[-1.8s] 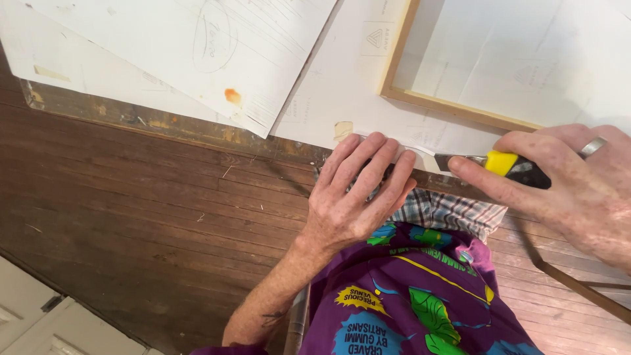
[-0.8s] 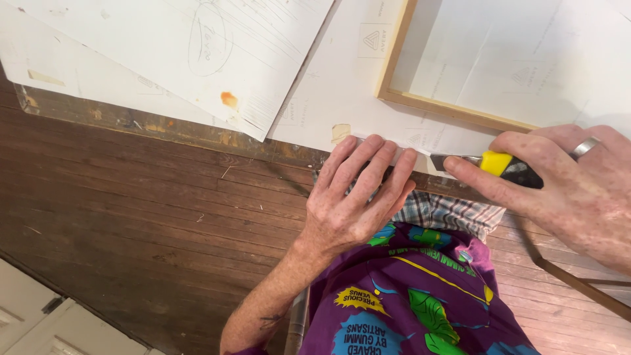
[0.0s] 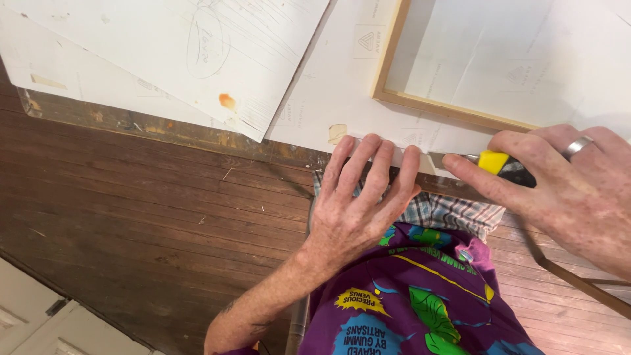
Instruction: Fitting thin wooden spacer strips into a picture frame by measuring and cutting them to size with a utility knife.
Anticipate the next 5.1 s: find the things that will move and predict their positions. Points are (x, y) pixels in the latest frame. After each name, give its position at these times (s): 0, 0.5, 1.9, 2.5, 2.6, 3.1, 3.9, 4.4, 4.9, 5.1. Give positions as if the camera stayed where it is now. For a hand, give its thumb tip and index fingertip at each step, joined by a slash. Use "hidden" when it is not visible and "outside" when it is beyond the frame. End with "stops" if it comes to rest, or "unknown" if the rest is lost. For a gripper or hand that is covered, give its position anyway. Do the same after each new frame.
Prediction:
yellow and black utility knife: (506, 167) (505, 170) (513, 180) (346, 144) (335, 140) (327, 134) (326, 133) (322, 131) (316, 126) (313, 125)
left hand: (418, 181)/(414, 152) (423, 191)/(406, 161) (415, 181)/(412, 145) (267, 152)/(243, 148) (258, 152)/(239, 146) (251, 148)/(240, 142) (241, 149)/(240, 132) (243, 147)/(236, 130) (242, 146)/(223, 127) (242, 146)/(222, 126)
right hand: (527, 167)/(455, 157) (492, 194)/(452, 150) (495, 203)/(467, 146) (367, 136)/(300, 142) (354, 128)/(291, 139) (346, 107)/(281, 133) (338, 119)/(281, 131) (336, 120)/(275, 131) (325, 109)/(265, 124) (303, 129)/(260, 124)

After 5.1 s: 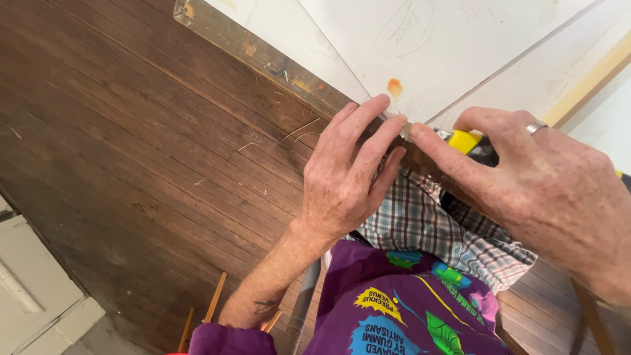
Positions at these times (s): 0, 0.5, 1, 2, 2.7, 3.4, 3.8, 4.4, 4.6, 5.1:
yellow and black utility knife: (478, 149) (502, 161) outside outside outside outside outside outside outside outside
left hand: (397, 142)/(400, 117) (400, 148)/(387, 120) (480, 207)/(490, 200) outside outside outside outside outside (581, 264)/(587, 264) (607, 285)/(620, 267)
right hand: (455, 147)/(422, 128) (461, 182)/(447, 145) outside outside outside outside outside outside outside outside/(616, 274)

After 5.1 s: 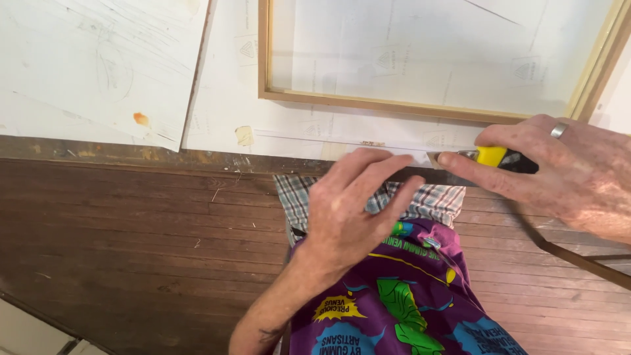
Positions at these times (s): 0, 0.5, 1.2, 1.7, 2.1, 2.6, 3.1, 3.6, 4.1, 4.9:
yellow and black utility knife: (507, 159) (518, 161) (504, 159) (510, 159) (534, 170) (541, 171) (563, 189) (553, 197) (544, 186) (531, 165)
thin pale spacer strip: (373, 145) (373, 145) (362, 137) (365, 134) (386, 135) (395, 138) (420, 133) (451, 138) (426, 139) (406, 137)
left hand: (416, 178)/(405, 157) (413, 164)/(424, 148) (380, 143)/(399, 137) (432, 176)/(431, 156) (459, 188)/(445, 168) (446, 167)/(441, 164) (456, 155)/(445, 176) (461, 180)/(461, 180) (455, 159)/(461, 157) (430, 147)/(439, 146)
right hand: (518, 163)/(452, 158) (536, 167)/(458, 160) (515, 154)/(445, 157) (506, 157)/(451, 160) (534, 165)/(470, 167) (557, 166)/(482, 165) (531, 211)/(506, 168) (486, 190)/(482, 183) (480, 177)/(479, 183) (477, 145)/(478, 156)

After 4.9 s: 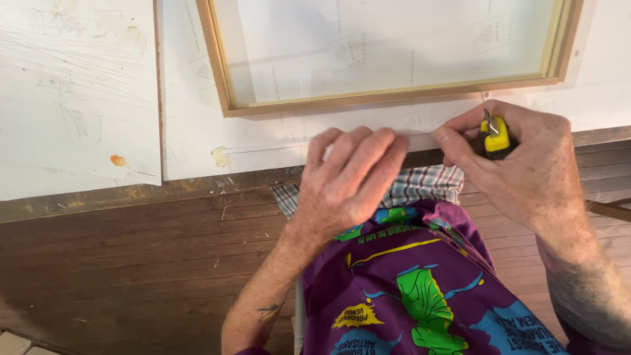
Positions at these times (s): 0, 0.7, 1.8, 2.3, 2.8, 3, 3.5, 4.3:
yellow and black utility knife: (497, 141) (488, 142) (484, 141) (484, 136) (483, 135) (483, 135) (491, 137) outside
thin pale spacer strip: (365, 139) (362, 141) (362, 141) (361, 139) (363, 139) (362, 139) (367, 139) (388, 133)
left hand: (390, 144)/(400, 141) (397, 155)/(407, 143) (402, 153)/(413, 132) (402, 154)/(414, 132) (401, 154)/(415, 131) (402, 153)/(415, 131) (405, 147)/(417, 131) (409, 138)/(418, 129)
right hand: (442, 130)/(445, 141) (444, 134)/(444, 148) (437, 129)/(448, 141) (442, 126)/(460, 144) (448, 123)/(470, 145) (448, 123)/(468, 143) (442, 130)/(472, 139) outside

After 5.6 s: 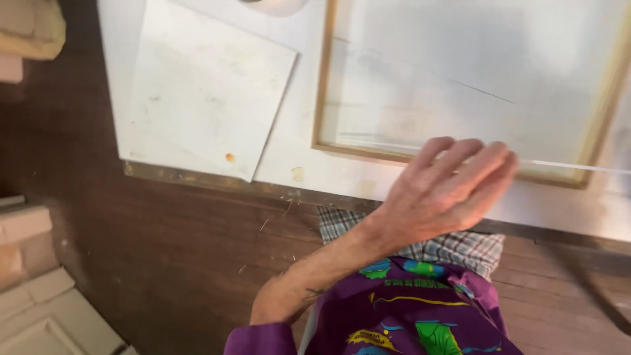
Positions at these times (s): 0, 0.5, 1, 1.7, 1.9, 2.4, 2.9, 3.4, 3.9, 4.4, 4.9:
thin pale spacer strip: (498, 159) (471, 141) (467, 157) (463, 149) (464, 149) (464, 148) (462, 147) (459, 147) (460, 149) (453, 150) (452, 152)
left hand: (500, 163)/(512, 155) (475, 135)/(484, 143) (455, 151)/(478, 144) (473, 152)/(489, 148) (473, 149)/(486, 149) (470, 144)/(486, 147) (468, 139)/(483, 148) (467, 138)/(480, 148) (466, 140)/(479, 148) (463, 143)/(476, 149) (456, 142)/(464, 148)

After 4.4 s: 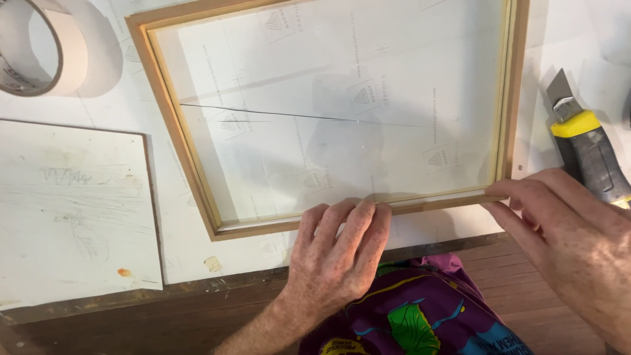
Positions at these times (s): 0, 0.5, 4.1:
thin pale spacer strip: (360, 209) (359, 210) (337, 223)
left hand: (364, 212)/(379, 212) (355, 215)/(367, 213) (264, 234)/(280, 238)
right hand: (483, 206)/(491, 193) (474, 208)/(481, 196) (449, 224)/(449, 202)

